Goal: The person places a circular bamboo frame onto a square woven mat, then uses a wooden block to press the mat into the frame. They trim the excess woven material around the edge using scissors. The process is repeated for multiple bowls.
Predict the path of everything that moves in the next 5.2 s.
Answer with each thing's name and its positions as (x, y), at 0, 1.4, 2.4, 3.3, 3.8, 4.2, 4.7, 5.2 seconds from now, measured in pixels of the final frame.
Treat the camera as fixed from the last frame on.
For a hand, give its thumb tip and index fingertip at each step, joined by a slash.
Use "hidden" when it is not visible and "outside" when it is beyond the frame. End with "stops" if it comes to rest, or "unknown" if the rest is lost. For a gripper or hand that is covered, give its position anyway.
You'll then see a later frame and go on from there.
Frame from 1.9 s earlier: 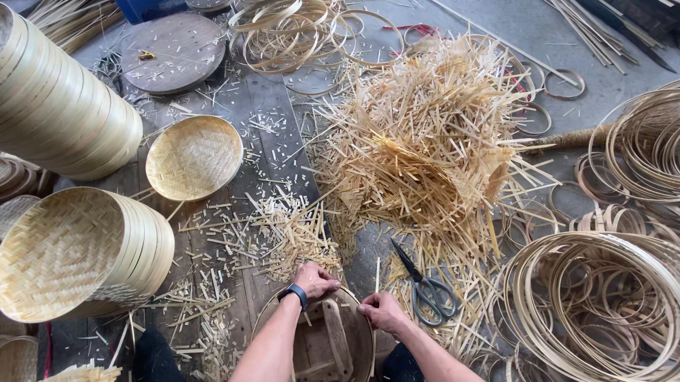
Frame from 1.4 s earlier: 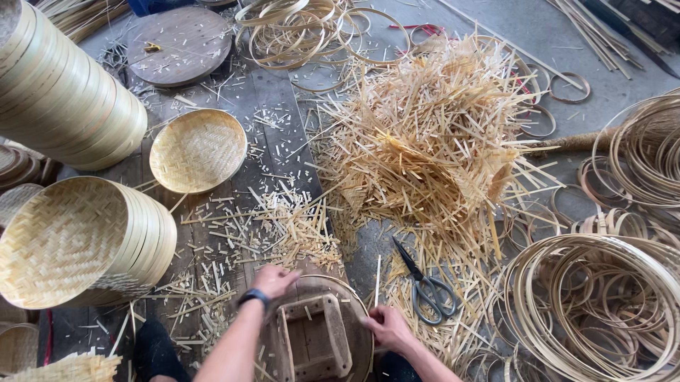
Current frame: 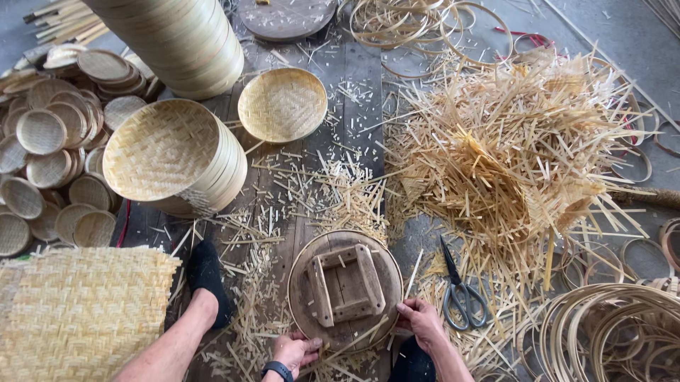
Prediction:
round wooden block with legs: (345, 289) (420, 302) hidden (337, 282) stops
woven bamboo bowl: (345, 293) (314, 248) (328, 259) (145, 145) (149, 149) (155, 172) stops
square woven bamboo mat: (85, 316) (85, 316) (85, 316) (85, 316) (85, 316) (85, 316) (15, 338) outside
left hand: (317, 341)/(308, 335) (264, 244)/(266, 245) (379, 301)/(380, 278) (181, 197)/(187, 175) (182, 204)/(187, 180) (180, 343)/(124, 319) outside outside
right hand: (401, 304)/(400, 305) (480, 298)/(443, 274) (395, 315)/(397, 318) (404, 322)/(405, 324) (403, 324)/(403, 327) (412, 322)/(412, 324) (415, 315)/(416, 319) (417, 313)/(418, 316)

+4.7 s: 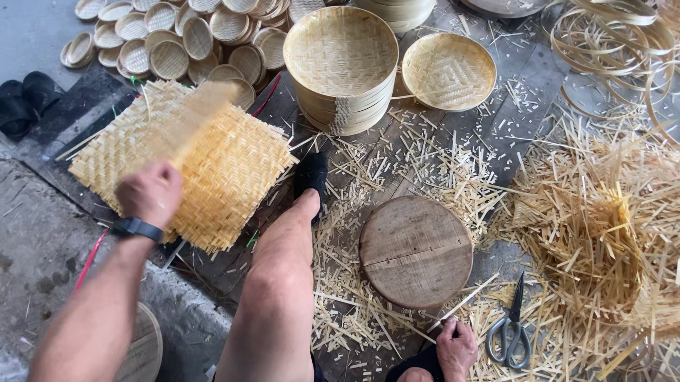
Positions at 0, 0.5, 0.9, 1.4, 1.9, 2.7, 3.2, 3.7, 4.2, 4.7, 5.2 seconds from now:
square woven bamboo mat: (191, 122) (102, 128) (206, 178) (205, 170) (103, 104) (416, 249) (419, 246) (466, 270) (427, 241) (432, 241) (451, 262)
left hand: (167, 167)/(168, 174) (80, 189)/(79, 185) (177, 216)/(158, 211) (217, 244)/(208, 222) (68, 144)/(84, 132) (371, 226)/(355, 210) (374, 225)/(358, 224) (432, 308)/(437, 301) (376, 225)/(367, 217) (397, 282)/(422, 238) (401, 290)/(418, 243)
right hand: (451, 319)/(449, 323) (456, 319)/(453, 322) (455, 316)/(451, 320) (454, 311)/(450, 314) (454, 308)/(454, 311) (466, 291)/(466, 287) (457, 283)/(495, 277) (413, 276)/(432, 250) (411, 279)/(431, 251) (438, 292)/(463, 270) outside

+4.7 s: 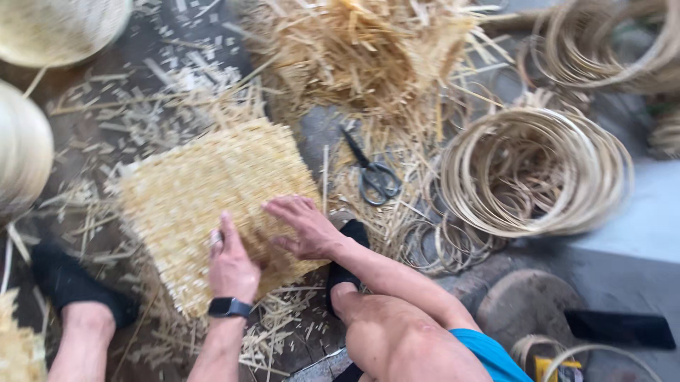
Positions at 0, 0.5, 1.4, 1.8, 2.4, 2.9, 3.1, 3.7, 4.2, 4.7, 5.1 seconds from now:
square woven bamboo mat: (221, 212) (246, 203) stops
circular bamboo hoop: hidden (548, 182) outside (417, 150) (337, 225) (250, 144) (273, 193) (284, 218) (260, 197) (219, 177) (233, 195)
left hand: (251, 260)/(219, 212) (264, 257)/(226, 214) (270, 242)/(238, 204) (260, 160)/(249, 127) (244, 146)/(256, 172) (116, 175)/(155, 207) (124, 179)/(166, 191) (179, 159)/(180, 184) (112, 174)/(142, 194) (128, 203)/(128, 205) (176, 229)/(160, 221)
right hand: (278, 235)/(271, 200) (573, 194)/(592, 191) outside (512, 118)/(498, 103) (377, 168)/(376, 185) (398, 82)/(358, 104) (378, 88)/(344, 102) (326, 142)/(312, 132) (349, 112)/(332, 128) (299, 146)/(297, 136) (293, 168)/(295, 157)

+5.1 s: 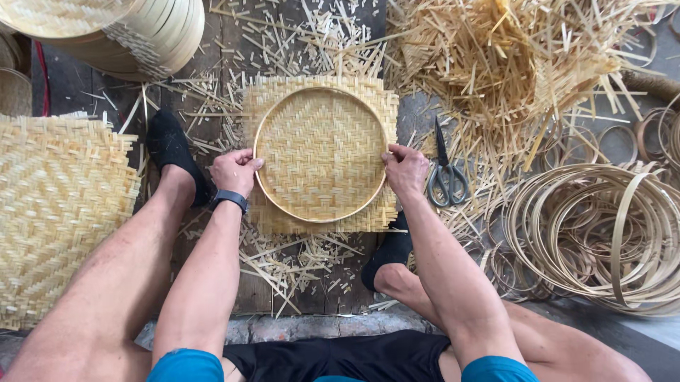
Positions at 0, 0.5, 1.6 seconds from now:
circular bamboo hoop: (321, 155) (326, 164) (340, 172)
left hand: (260, 163)/(250, 150) (264, 165)/(258, 164) (281, 155)/(272, 149)

